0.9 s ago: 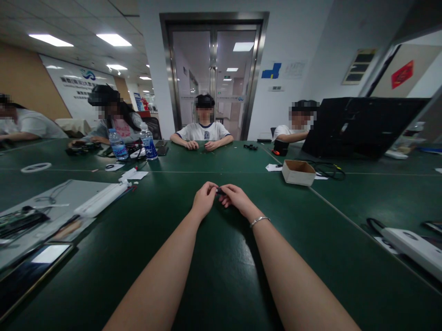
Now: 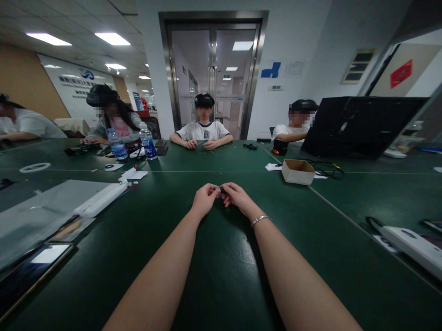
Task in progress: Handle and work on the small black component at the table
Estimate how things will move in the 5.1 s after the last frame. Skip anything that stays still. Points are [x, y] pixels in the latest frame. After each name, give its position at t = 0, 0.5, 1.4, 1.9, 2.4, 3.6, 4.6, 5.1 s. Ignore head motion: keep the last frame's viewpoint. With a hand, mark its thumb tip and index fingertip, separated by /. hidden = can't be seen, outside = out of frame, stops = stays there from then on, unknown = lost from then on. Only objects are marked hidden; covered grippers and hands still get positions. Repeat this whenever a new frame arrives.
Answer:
left hand: [218, 190]/[219, 189] [218, 191]/[219, 189] [218, 191]/[219, 189] [218, 190]/[220, 190] [218, 190]/[219, 190] [216, 189]/[218, 189] [216, 183]/[215, 196] [214, 183]/[214, 196]

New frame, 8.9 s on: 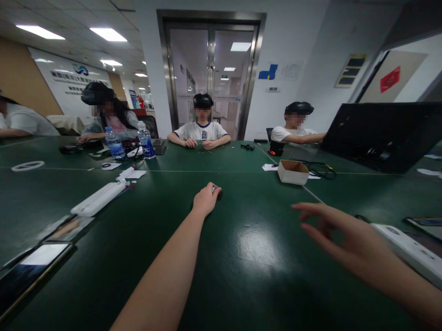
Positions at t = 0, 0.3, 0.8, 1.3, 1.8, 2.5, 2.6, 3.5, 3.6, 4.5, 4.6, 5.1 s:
left hand: [219, 187]/[218, 190] [217, 179]/[217, 182] [209, 179]/[212, 181] [215, 185]/[214, 182] [214, 182]/[215, 181] [213, 180]/[213, 184] [212, 180]/[213, 185] [209, 178]/[211, 190] [209, 178]/[212, 190] [210, 178]/[211, 191] [212, 178]/[212, 191] [215, 183]/[215, 184]
right hand: [286, 220]/[277, 202] [223, 183]/[220, 181] [223, 181]/[224, 179] [221, 182]/[224, 180] [221, 183]/[222, 178] [219, 185]/[220, 179] [218, 185]/[220, 179] [218, 186]/[219, 179] [218, 186]/[219, 179] [219, 185]/[219, 179] [219, 182]/[220, 181] [220, 177]/[222, 183]

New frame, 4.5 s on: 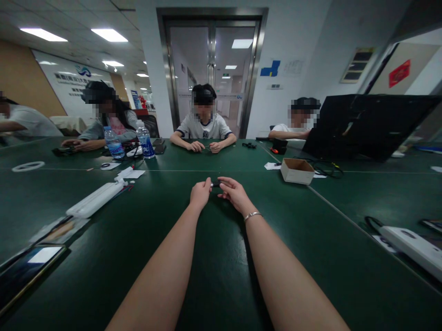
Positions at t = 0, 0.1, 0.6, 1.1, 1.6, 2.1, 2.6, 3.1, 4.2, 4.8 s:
left hand: [209, 178]/[210, 192] [211, 179]/[211, 191] [214, 183]/[215, 184] [211, 180]/[213, 181] [212, 182]/[211, 179] [211, 182]/[212, 180] [210, 181]/[214, 181] [209, 181]/[213, 181] stops

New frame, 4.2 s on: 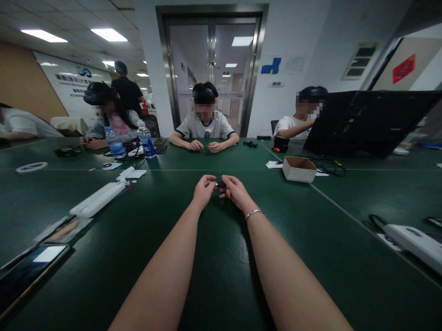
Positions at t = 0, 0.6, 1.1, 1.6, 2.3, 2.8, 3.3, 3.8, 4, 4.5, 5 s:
right hand: [220, 177]/[222, 178] [218, 189]/[218, 179] [218, 185]/[220, 176] [219, 184]/[220, 180] [220, 186]/[222, 176] [221, 180]/[220, 179] [220, 186]/[219, 178] [220, 182]/[219, 180] [220, 188]/[219, 178] [219, 185]/[219, 180] [219, 182]/[219, 180]

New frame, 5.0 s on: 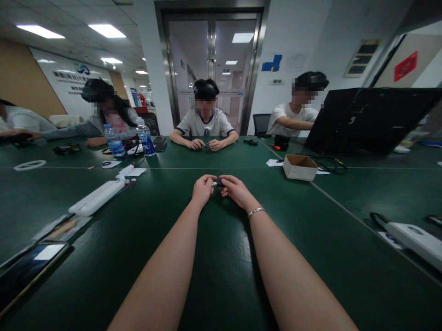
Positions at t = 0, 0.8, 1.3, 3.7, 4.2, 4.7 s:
small black component: [218, 184] [217, 183] [219, 186] hidden [246, 195] [228, 187]
right hand: [220, 181]/[220, 178] [217, 184]/[217, 180] [214, 193]/[220, 189] unknown

